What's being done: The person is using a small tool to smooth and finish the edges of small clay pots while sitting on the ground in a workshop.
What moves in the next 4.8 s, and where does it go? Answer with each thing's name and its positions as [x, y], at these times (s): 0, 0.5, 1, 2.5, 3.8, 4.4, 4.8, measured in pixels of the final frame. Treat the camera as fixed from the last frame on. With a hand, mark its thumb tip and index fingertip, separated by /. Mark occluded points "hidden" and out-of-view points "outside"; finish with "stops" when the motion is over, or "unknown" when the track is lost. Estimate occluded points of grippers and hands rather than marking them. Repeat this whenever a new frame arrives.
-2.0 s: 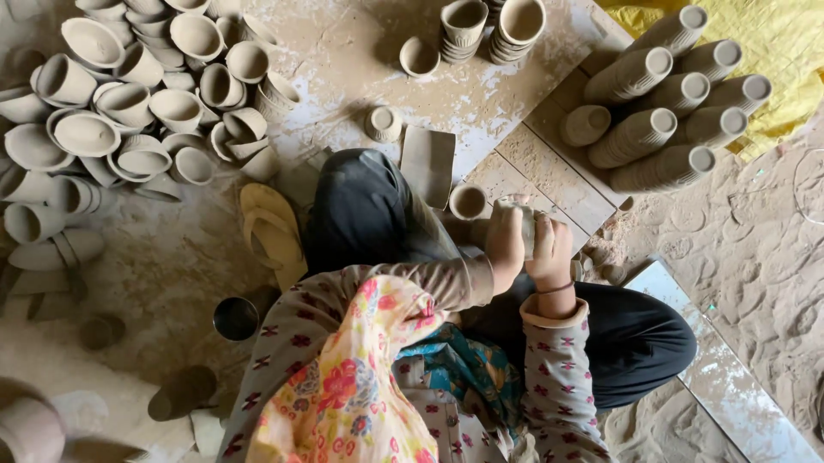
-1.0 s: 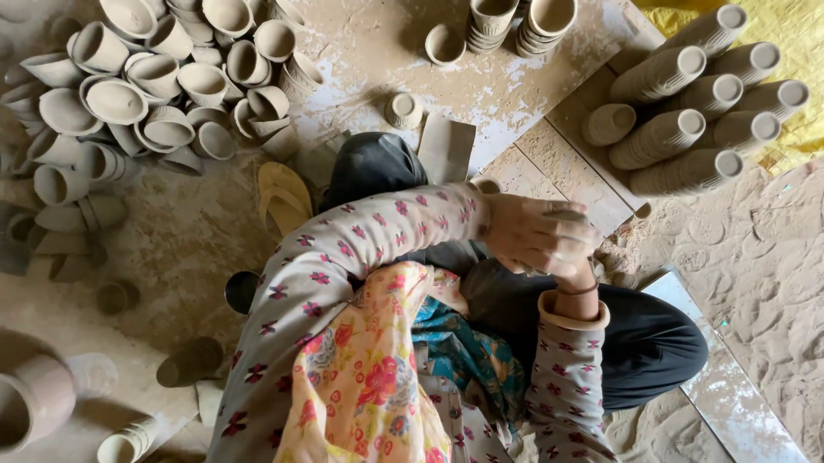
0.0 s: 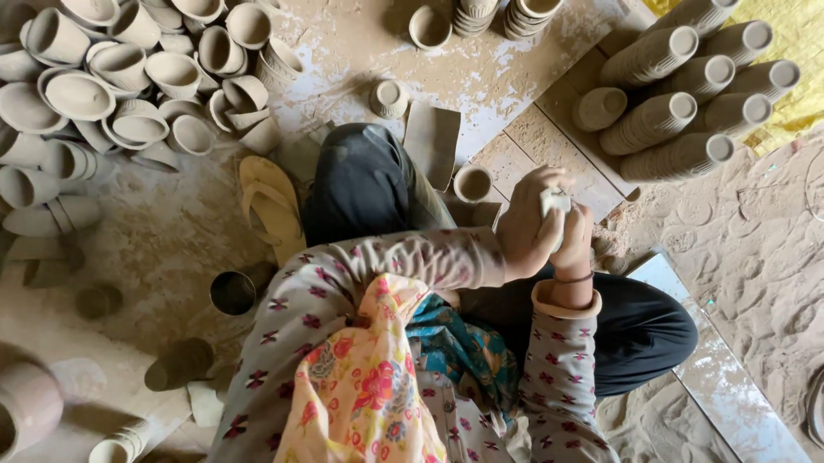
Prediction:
small clay cup: [559, 216] [543, 222] hidden [525, 222] [536, 220] [538, 214] [540, 236]
folded piece of sandpaper: [552, 202] [535, 211] hidden [526, 205] [534, 196] [546, 196] [538, 200]
left hand: [547, 198]/[558, 179] [531, 200]/[539, 186] [550, 260]/[572, 244] [540, 210]/[553, 192] [546, 191]/[560, 182] [558, 214]/[573, 200] [553, 245]/[587, 222]
right hand: [548, 216]/[568, 200] [531, 220]/[550, 206] [522, 230]/[524, 219] [530, 216]/[533, 215] [547, 207]/[539, 201] [542, 205]/[541, 193] [537, 213]/[530, 200]

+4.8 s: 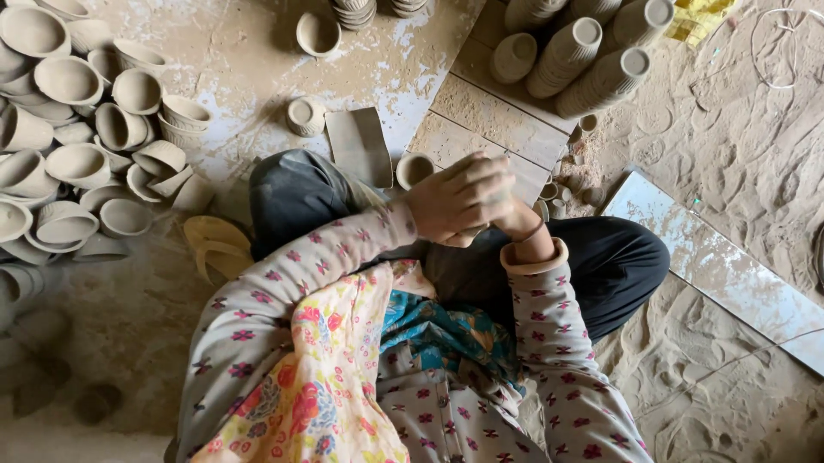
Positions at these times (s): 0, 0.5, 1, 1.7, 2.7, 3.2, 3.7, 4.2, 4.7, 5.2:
small clay cup: [491, 199] [484, 182] [602, 237] hidden hidden hidden hidden [502, 180] [502, 186] [518, 200]
folded piece of sandpaper: [462, 172] [462, 176] [446, 142] [435, 157] [432, 161] [431, 162] [428, 162] [414, 155] [452, 163] [451, 163]
left hand: [484, 213]/[507, 180] [461, 151]/[474, 133] [448, 131]/[458, 117] [417, 143]/[437, 136] [413, 144]/[434, 136] [411, 147]/[433, 138] [407, 147]/[429, 138] [409, 152]/[419, 130] [446, 174]/[456, 130] [443, 175]/[454, 131]
right hand: [478, 178]/[469, 169] [489, 174]/[494, 187] [621, 197]/[557, 238] outside [646, 403]/[620, 417] [749, 439]/outside [757, 427]/outside [537, 154]/[489, 161] [517, 153]/[501, 159] [529, 153]/[506, 183]

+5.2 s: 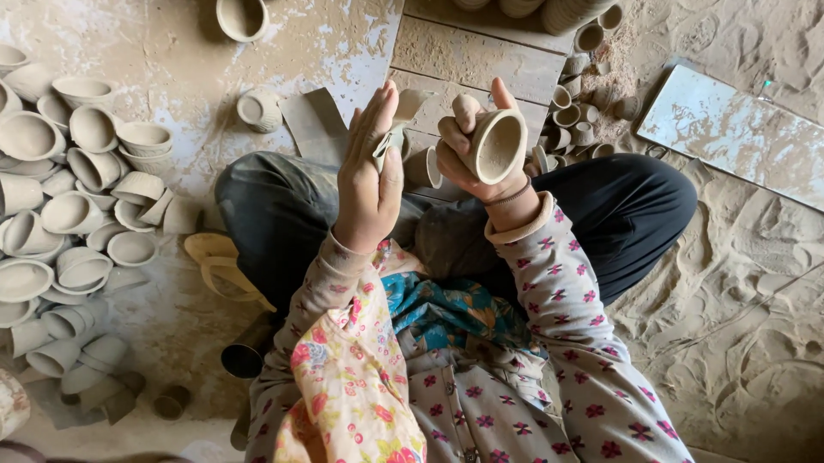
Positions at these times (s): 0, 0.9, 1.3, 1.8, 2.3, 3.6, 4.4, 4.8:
small clay cup: [496, 145] [454, 138] [450, 148] [454, 145] [451, 151] [462, 120] [471, 142] [462, 114]
folded piece of sandpaper: [395, 129] [420, 142] [443, 174] [441, 173] [444, 181] [446, 139] [456, 177] [450, 139]
left hand: [390, 145]/[387, 90] [433, 178]/[445, 141] [450, 192]/[461, 158] [452, 199]/[461, 160] [448, 194]/[456, 163] [454, 147]/[474, 133] [458, 180]/[469, 149] [458, 151]/[473, 136]
right hand: [501, 82]/[475, 130] [473, 99]/[441, 108] [471, 115]/[438, 121] [465, 115]/[442, 123] [469, 119]/[442, 128] [486, 99]/[458, 84] [497, 100]/[467, 115] [488, 84]/[457, 81]

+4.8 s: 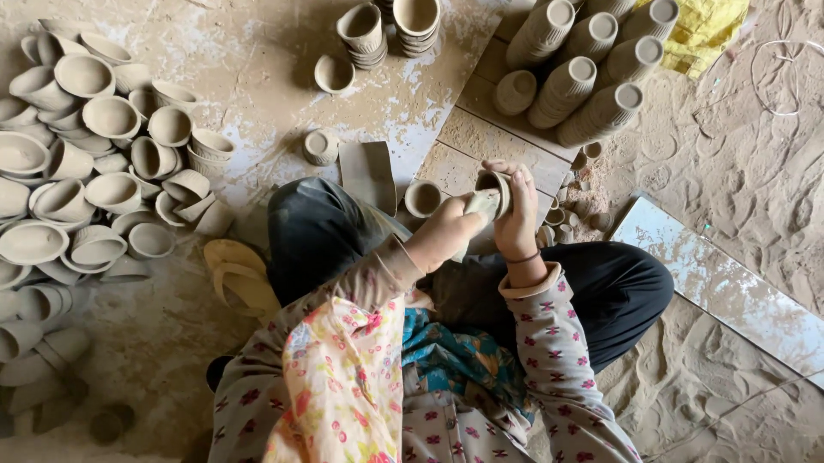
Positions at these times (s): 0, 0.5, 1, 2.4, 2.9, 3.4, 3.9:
small clay cup: [493, 193] [493, 209] [492, 204] [486, 209] [499, 215] [492, 210] [500, 216]
folded piece of sandpaper: [478, 211] [476, 224] [475, 218] [466, 229] [484, 228] [478, 228] [488, 243]
left hand: [483, 221]/[495, 214] [488, 243]/[498, 220] [482, 234]/[496, 207] [482, 240]/[490, 231] [487, 246]/[497, 231] [478, 241]/[491, 222] [486, 241]/[498, 224]
right hand: [518, 176]/[494, 169] [521, 183]/[488, 189] [535, 173]/[493, 184] [515, 184]/[482, 189] [526, 187]/[495, 194] [521, 175]/[492, 188] [520, 192]/[490, 197]

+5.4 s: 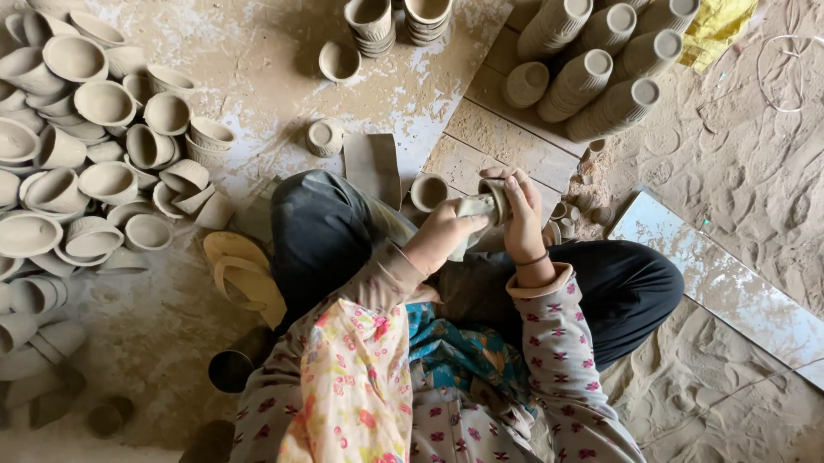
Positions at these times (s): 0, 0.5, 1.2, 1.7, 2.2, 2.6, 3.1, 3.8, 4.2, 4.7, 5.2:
small clay cup: [496, 199] [493, 204] [499, 195] [487, 207] [487, 210] [487, 200] [486, 212] [494, 205] [493, 194] [527, 201] [526, 197]
folded piece of sandpaper: [474, 215] [473, 223] [463, 214] [478, 223] [473, 230] [447, 213] [472, 226] [479, 221] [463, 177] [434, 187] [430, 188]
left hand: [486, 223]/[493, 222] [477, 229]/[487, 220] [476, 217]/[484, 212] [488, 241]/[501, 224] [484, 240]/[494, 223] [462, 217]/[472, 208] [481, 241]/[491, 225] [486, 248]/[492, 230] [471, 216]/[485, 201] [433, 195]/[451, 175] [431, 197]/[445, 169]
right hand: [515, 178]/[498, 175] [513, 184]/[490, 183] [518, 180]/[493, 175] [511, 184]/[482, 190] [509, 183]/[479, 192] [501, 189]/[483, 176] [511, 189]/[487, 194] [513, 182]/[485, 190] [516, 170]/[490, 175] [545, 172]/[525, 176] [546, 171]/[523, 170]

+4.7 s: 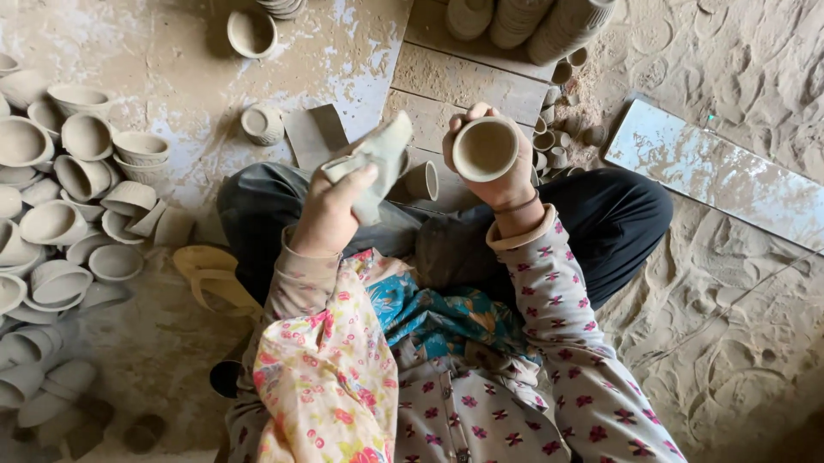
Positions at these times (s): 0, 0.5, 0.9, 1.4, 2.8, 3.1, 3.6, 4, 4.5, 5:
small clay cup: [485, 148] [483, 143] [461, 155] [459, 158] [454, 158] [457, 164] [456, 158] stops
folded piece of sandpaper: [373, 162] [371, 162] [419, 144] [451, 172] [421, 152] [446, 174] [418, 153] [417, 156] [446, 162] [442, 149]
left hand: [372, 172]/[391, 143] [375, 173]/[383, 137] [449, 175]/[453, 149] [457, 198]/[457, 188] [447, 175]/[442, 178] [449, 185]/[451, 186] [449, 173]/[440, 180] [446, 170]/[443, 168] [447, 171]/[446, 175] [451, 170]/[452, 174]
right hand: [499, 110]/[476, 121] [500, 109]/[473, 114] [477, 126]/[456, 130] [482, 126]/[455, 133] [467, 133]/[449, 143] [470, 133]/[446, 147] [480, 127]/[456, 137] [472, 131]/[448, 144] [475, 130]/[451, 142] [475, 131]/[458, 134]

